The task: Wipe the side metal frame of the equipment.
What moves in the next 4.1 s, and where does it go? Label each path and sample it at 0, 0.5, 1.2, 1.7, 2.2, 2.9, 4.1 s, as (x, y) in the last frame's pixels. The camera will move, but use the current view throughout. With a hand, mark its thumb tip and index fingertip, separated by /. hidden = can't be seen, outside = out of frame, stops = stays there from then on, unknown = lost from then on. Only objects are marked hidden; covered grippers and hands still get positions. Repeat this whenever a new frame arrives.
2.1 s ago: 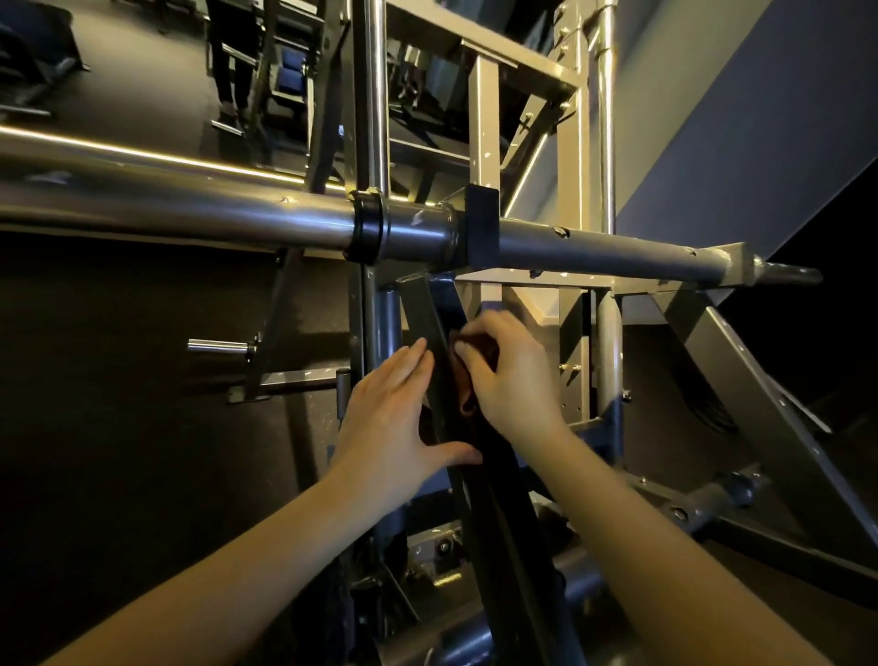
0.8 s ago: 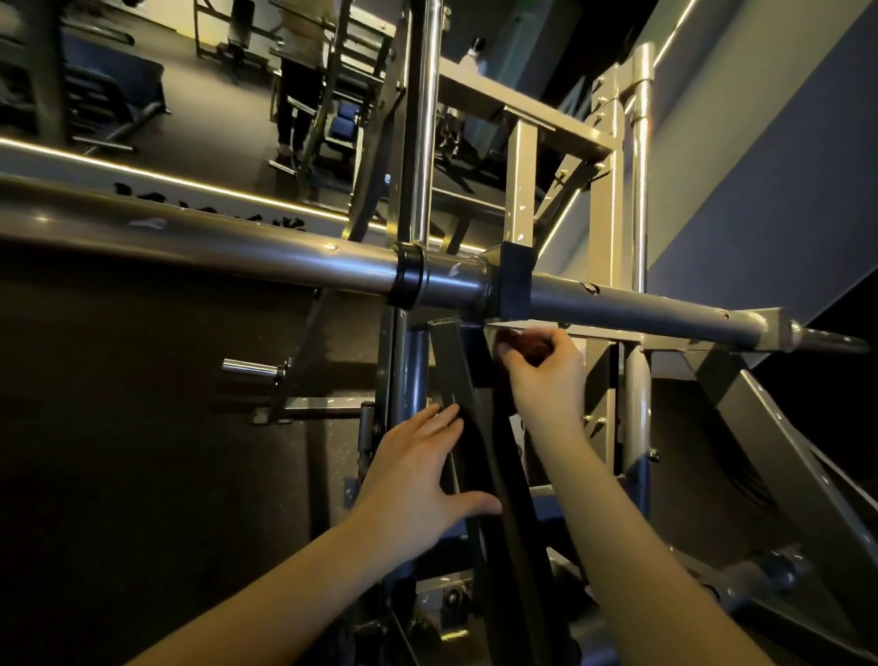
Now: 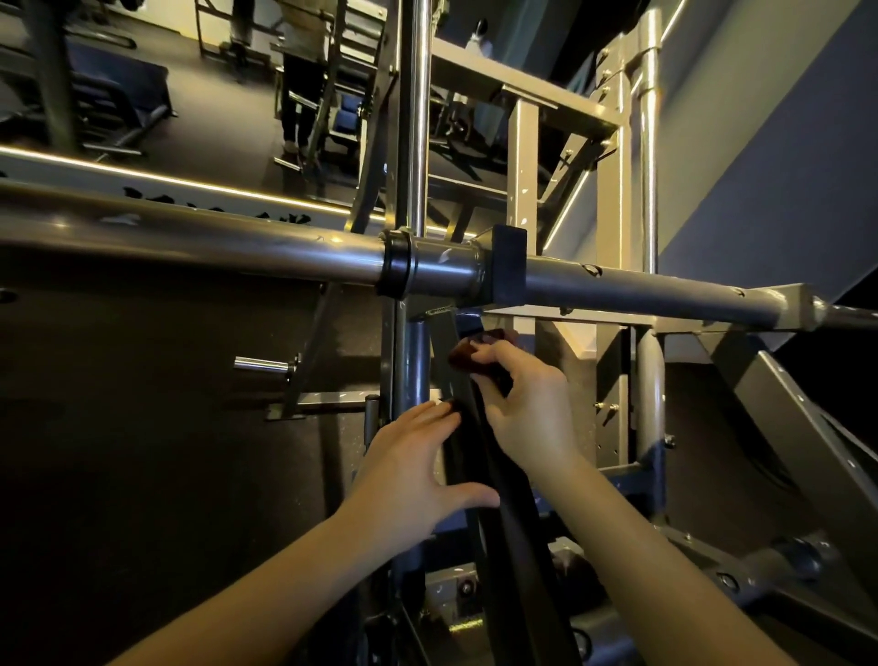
dark red cleaning cloth: (480, 353) (476, 388) (432, 396) (407, 365) (425, 437) (422, 355) (436, 396)
left hand: (501, 484)/(469, 396) (486, 498)/(475, 438) (453, 380)/(442, 356) (407, 340)/(404, 324) (439, 423)/(446, 402) (430, 343)/(433, 328) (450, 388)/(456, 369)
right hand: (479, 378)/(475, 349) (473, 399)/(458, 373) (496, 384)/(464, 367) (478, 398)/(480, 355) (490, 396)/(490, 360) stops

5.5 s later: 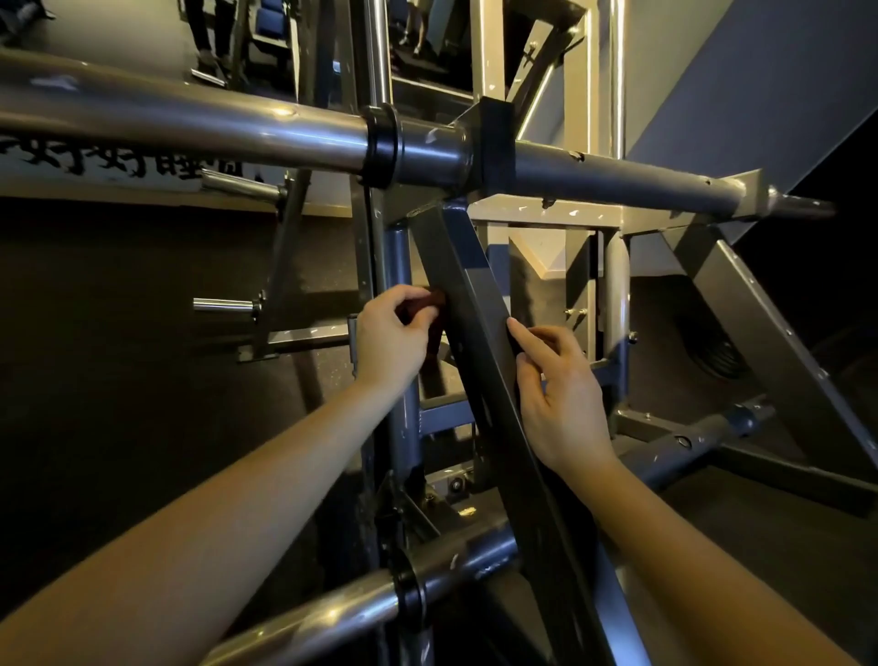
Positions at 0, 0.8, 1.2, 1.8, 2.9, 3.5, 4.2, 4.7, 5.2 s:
dark red cleaning cloth: (427, 316) (435, 319) (472, 454) (469, 422) (475, 443) (506, 572) (541, 628) (553, 655) (550, 638)
left hand: (435, 309)/(437, 293) (443, 308)/(445, 288) (485, 447)/(492, 422) (477, 409)/(479, 385) (486, 437)/(485, 411) (517, 550)/(520, 525) (555, 625)/(555, 592) (566, 645)/(565, 616) (563, 623)/(562, 595)
right hand: (522, 358)/(517, 317) (524, 356)/(519, 315) (524, 355)/(521, 318) (528, 348)/(530, 315) (531, 348)/(533, 313) (561, 464)/(553, 409) (584, 517)/(565, 457) stops

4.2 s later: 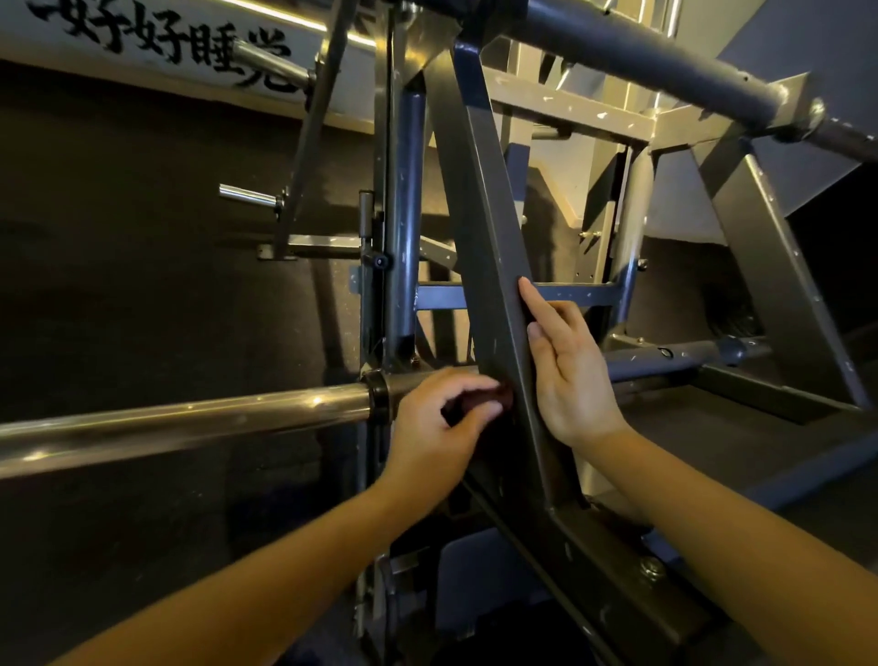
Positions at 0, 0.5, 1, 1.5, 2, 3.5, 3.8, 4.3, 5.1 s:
dark red cleaning cloth: (481, 408) (488, 427) (487, 414) (488, 408) (485, 409) (519, 515) (557, 605) (577, 620) (561, 597)
left hand: (494, 406)/(498, 382) (500, 423)/(504, 399) (501, 405)/(503, 381) (498, 400)/(501, 374) (497, 404)/(502, 380) (532, 494)/(542, 474) (568, 542)/(568, 548) (602, 619)/(606, 584) (585, 600)/(591, 578)
right hand: (535, 326)/(528, 276) (535, 324)/(528, 276) (534, 324)/(528, 276) (534, 323)/(528, 276) (536, 322)/(531, 276) (541, 332)/(531, 288) (639, 444)/(618, 404) (716, 598)/(687, 540) (728, 608)/(689, 550)

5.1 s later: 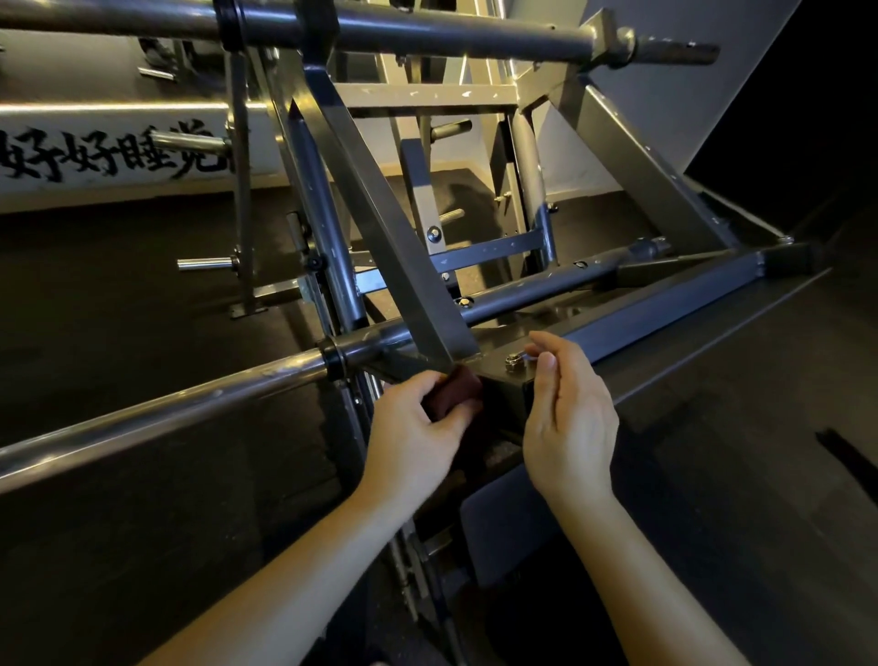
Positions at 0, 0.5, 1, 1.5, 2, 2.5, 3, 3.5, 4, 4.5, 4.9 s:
dark red cleaning cloth: (460, 404) (474, 420) (458, 399) (418, 379) (410, 375) (395, 360) (426, 389) (429, 391) (388, 371) (384, 364) (390, 393)
left hand: (476, 399)/(477, 384) (488, 428)/(497, 411) (473, 385)/(477, 387) (427, 369)/(433, 367) (420, 363)/(421, 360) (400, 346)/(397, 339) (433, 378)/(436, 366) (436, 382)/(440, 369) (385, 360)/(389, 357) (387, 358)/(391, 351) (397, 375)/(405, 362)
right hand: (551, 354)/(534, 339) (551, 352)/(534, 335) (552, 353)/(533, 338) (551, 352)/(530, 339) (488, 319)/(490, 310) (490, 313)/(487, 317) (492, 315)/(491, 321) (492, 320)/(492, 324) (486, 322)/(486, 324) (486, 323)/(486, 328) (491, 334)/(492, 319)

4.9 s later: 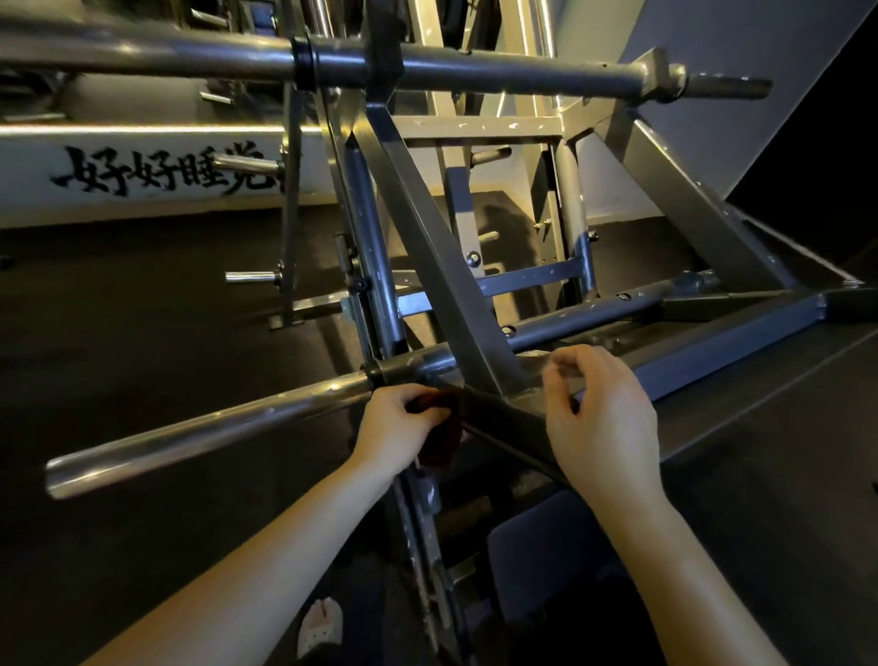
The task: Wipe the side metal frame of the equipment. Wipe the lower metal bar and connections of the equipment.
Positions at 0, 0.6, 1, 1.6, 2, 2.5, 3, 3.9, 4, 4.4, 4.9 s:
dark red cleaning cloth: (438, 423) (392, 376) (388, 363) (394, 362) (384, 352) (431, 344) (392, 339) (345, 390) (374, 398) (324, 377) (300, 384)
left hand: (445, 406)/(454, 394) (395, 360)/(401, 359) (397, 349)/(398, 326) (415, 345)/(413, 337) (387, 336)/(382, 335) (433, 337)/(433, 328) (394, 344)/(402, 330) (314, 359)/(329, 370) (279, 364)/(289, 366) (219, 427)/(240, 399) (209, 428)/(231, 401)
right hand: (549, 375)/(549, 359) (394, 380)/(406, 369) (404, 366)/(416, 371) (413, 361)/(419, 376) (394, 371)/(395, 381) (379, 381)/(403, 380) (382, 395)/(383, 376) (360, 384)/(369, 372) (375, 389)/(390, 379) (313, 381)/(323, 370) (288, 389)/(300, 377)

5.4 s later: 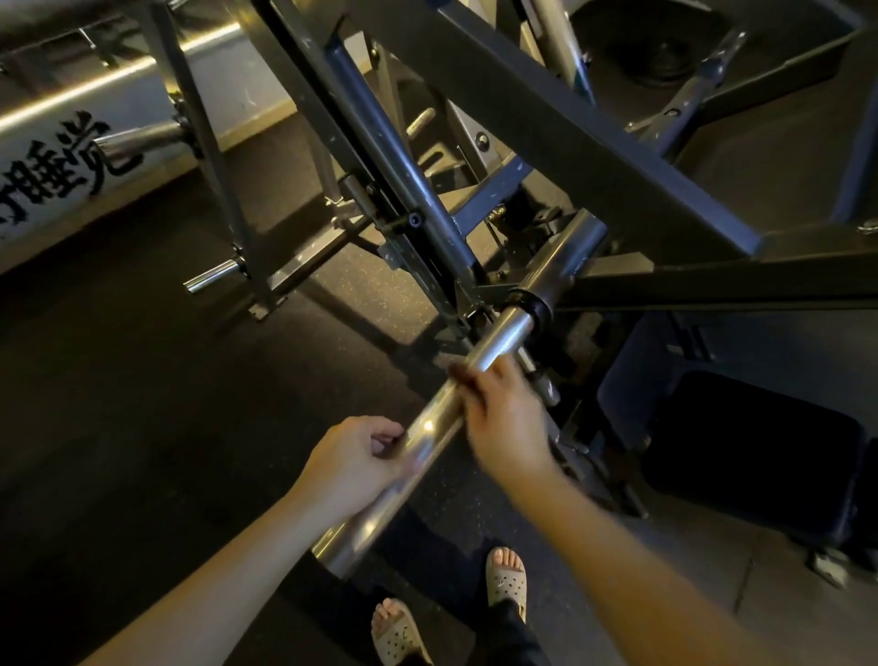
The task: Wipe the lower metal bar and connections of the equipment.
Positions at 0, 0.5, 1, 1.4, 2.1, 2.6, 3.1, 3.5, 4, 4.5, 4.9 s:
dark red cleaning cloth: (465, 376) (450, 397) (391, 469) (475, 311) (403, 436) (413, 496) (549, 478) (586, 412) (513, 394) (456, 366) (440, 338)
left hand: (418, 458)/(408, 420) (381, 498)/(368, 448) (350, 543)/(343, 498) (378, 510)/(365, 471) (355, 544)/(343, 515) (353, 521)/(346, 495) (544, 493)/(532, 456) (599, 414)/(590, 405) (510, 385)/(516, 384) (457, 358)/(447, 349) (441, 325)/(434, 320)
right hand: (464, 390)/(462, 365) (447, 409)/(444, 387) (386, 478)/(383, 460) (489, 331)/(477, 314) (408, 438)/(383, 424) (413, 509)/(389, 505) (556, 456)/(563, 443) (618, 401)/(588, 400) (533, 392)/(522, 387) (495, 363)/(490, 344) (469, 326)/(471, 312)

